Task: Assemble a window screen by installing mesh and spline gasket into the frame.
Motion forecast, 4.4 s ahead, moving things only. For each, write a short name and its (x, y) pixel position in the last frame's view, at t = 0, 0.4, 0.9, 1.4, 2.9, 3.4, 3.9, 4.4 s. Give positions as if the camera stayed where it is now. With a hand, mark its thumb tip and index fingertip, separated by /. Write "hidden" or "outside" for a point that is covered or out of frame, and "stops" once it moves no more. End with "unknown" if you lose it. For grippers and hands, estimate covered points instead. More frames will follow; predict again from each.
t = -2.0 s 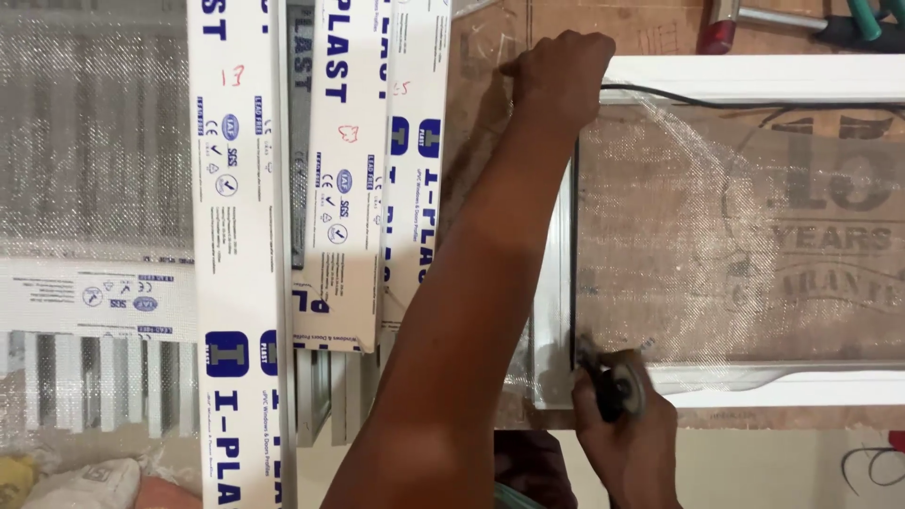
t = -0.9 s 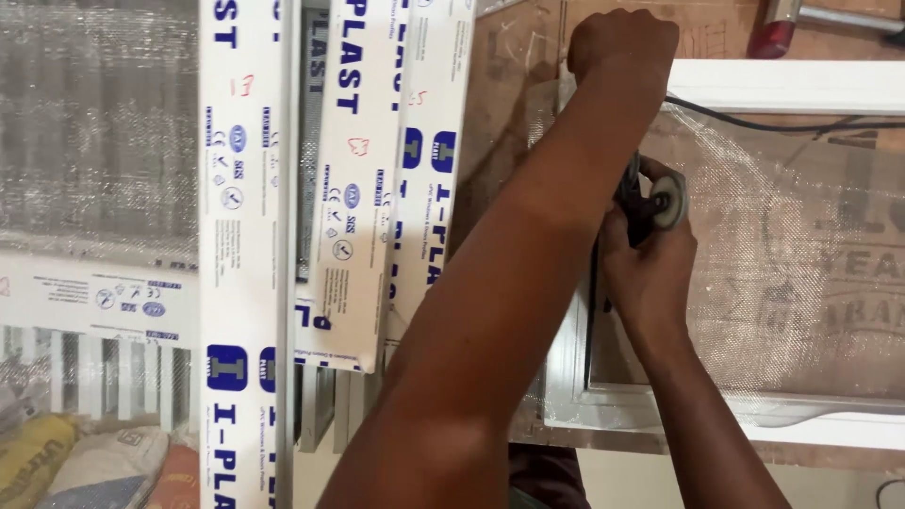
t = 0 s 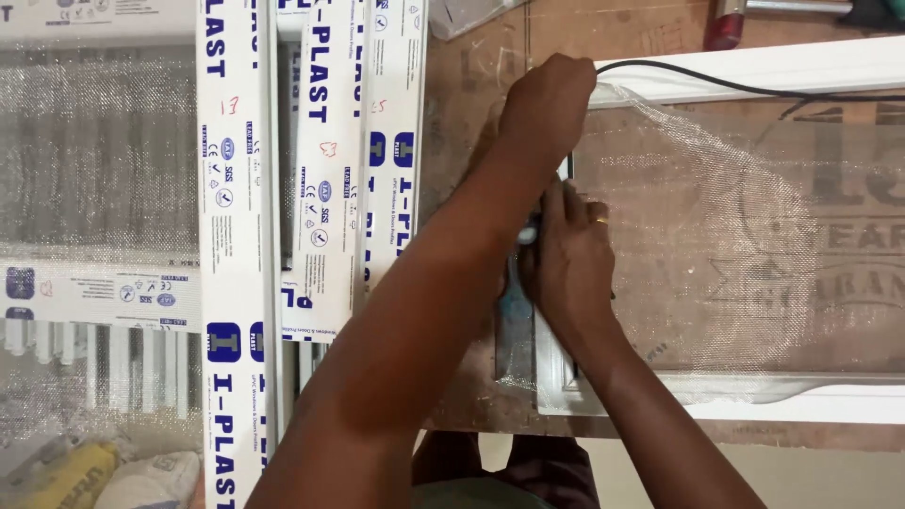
black two-wheeled spline roller: (534, 229) (573, 210) (570, 278) (575, 341) (613, 386) (615, 389) (611, 389) (610, 345)
black rubber spline cord: (665, 65) (659, 47) (659, 48) (655, 51) (614, 52) (573, 93) (565, 139) (565, 138)
left hand: (565, 98)/(576, 90) (569, 128)/(577, 115) (575, 182)/(585, 163) (571, 208)/(581, 182) (570, 262)/(574, 245) (573, 249)/(583, 233) (569, 238)/(585, 223) (562, 228)/(574, 231)
right hand: (538, 245)/(546, 177) (536, 241)/(546, 189) (533, 316)/(547, 250) (568, 370)/(578, 309) (578, 376)/(602, 390) (576, 368)/(602, 389) (570, 369)/(595, 388) (574, 337)/(597, 367)

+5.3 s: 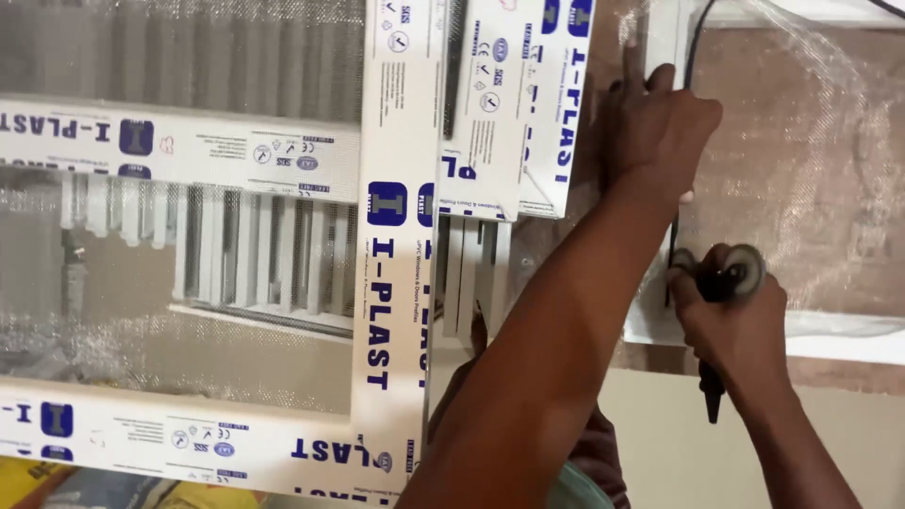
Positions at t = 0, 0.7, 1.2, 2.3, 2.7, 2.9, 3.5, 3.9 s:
black two-wheeled spline roller: (714, 283) (702, 261) (719, 220) (723, 183) (722, 210) (729, 168) (715, 196) (725, 204)
black rubber spline cord: (699, 25) (686, 19) outside outside outside outside (800, 6) outside
left hand: (672, 158)/(686, 142) (660, 128)/(686, 119) (671, 117)/(683, 109) (679, 101)/(680, 31) (623, 132)/(690, 20) (629, 152)/(693, 23) (687, 109)/outside (690, 87)/(685, 23)
right hand: (677, 253)/(703, 276) (662, 256)/(689, 261) (676, 225)/(703, 227) (669, 190)/(694, 202) (675, 204)/(709, 213) (684, 177)/(709, 184) (676, 196)/(698, 208) (679, 192)/(712, 202)

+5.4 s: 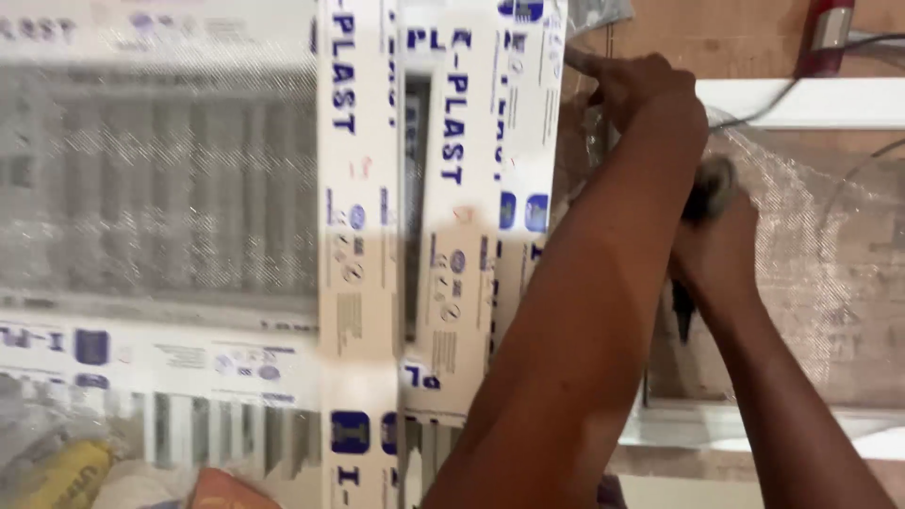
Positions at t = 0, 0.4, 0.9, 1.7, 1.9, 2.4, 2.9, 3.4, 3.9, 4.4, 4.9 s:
black two-wheeled spline roller: (703, 198) (718, 191) (706, 176) (711, 151) (716, 109) (709, 141) (714, 109) (703, 184) (694, 460) (704, 136) (688, 350)
black rubber spline cord: (764, 110) (785, 120) (760, 63) (765, 42) (786, 34) (773, 43) (787, 43) (748, 80) (731, 94) (753, 83) (716, 73)
left hand: (665, 151)/(657, 111) (654, 148)/(651, 109) (659, 130)/(655, 96) (656, 123)/(660, 94) (657, 139)/(660, 100) (657, 131)/(656, 99) (660, 118)/(658, 86) (655, 130)/(663, 88) (659, 101)/(624, 79) (643, 124)/(649, 91) (639, 88)/(636, 64)
right hand: (646, 200)/(680, 208) (652, 178)/(702, 185) (651, 160)/(698, 157) (654, 139)/(696, 146) (653, 125)/(683, 148) (649, 140)/(685, 150) (651, 132)/(675, 151) (652, 192)/(677, 210) (656, 441)/(682, 453) (652, 151)/(691, 160) (652, 344)/(665, 351)

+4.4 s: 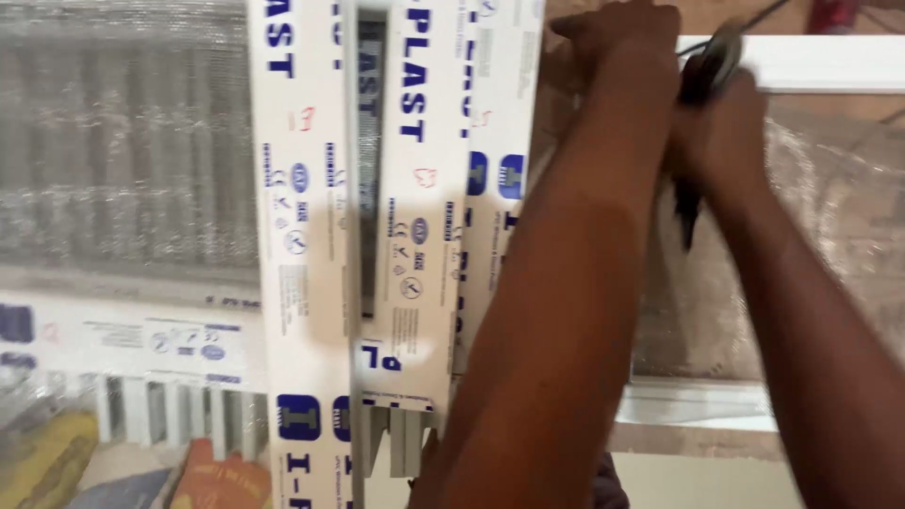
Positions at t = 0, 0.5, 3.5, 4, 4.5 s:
black two-wheeled spline roller: (701, 79) (686, 315) outside outside outside
black rubber spline cord: (756, 18) (714, 13) (815, 38) stops
left hand: (638, 70)/(645, 33) (635, 34)/(633, 8) unknown
right hand: (645, 97)/(687, 107) (641, 303)/(654, 310) outside outside outside

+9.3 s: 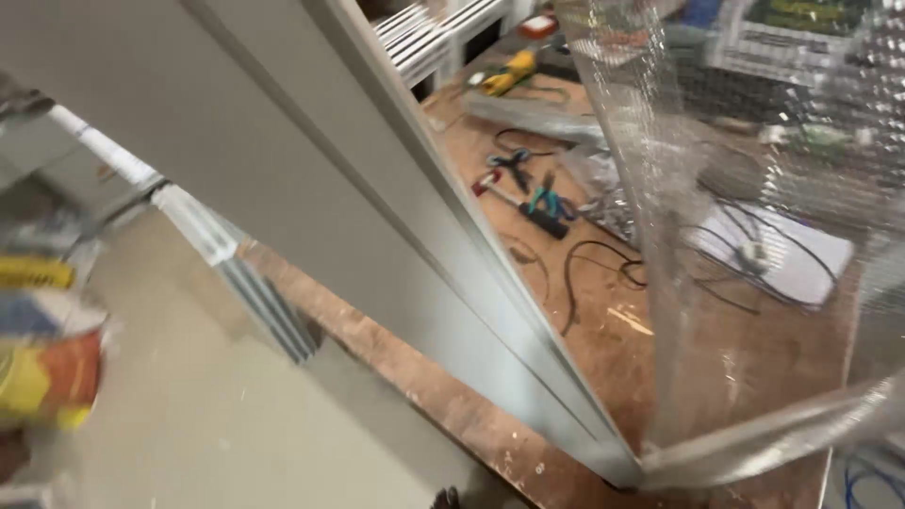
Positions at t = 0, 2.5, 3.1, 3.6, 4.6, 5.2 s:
black rubber spline cord: (573, 262) hidden hidden (283, 78) (331, 106) (331, 106)
white window screen frame: hidden (487, 236) (439, 184) (445, 197) (445, 192) (434, 208)
silver screen mesh sheet: hidden (498, 218) (444, 175) (449, 191) (449, 187) (429, 206)
orange and black cordless drill: hidden (387, 86) (397, 105) (414, 136) (404, 146) (374, 156)

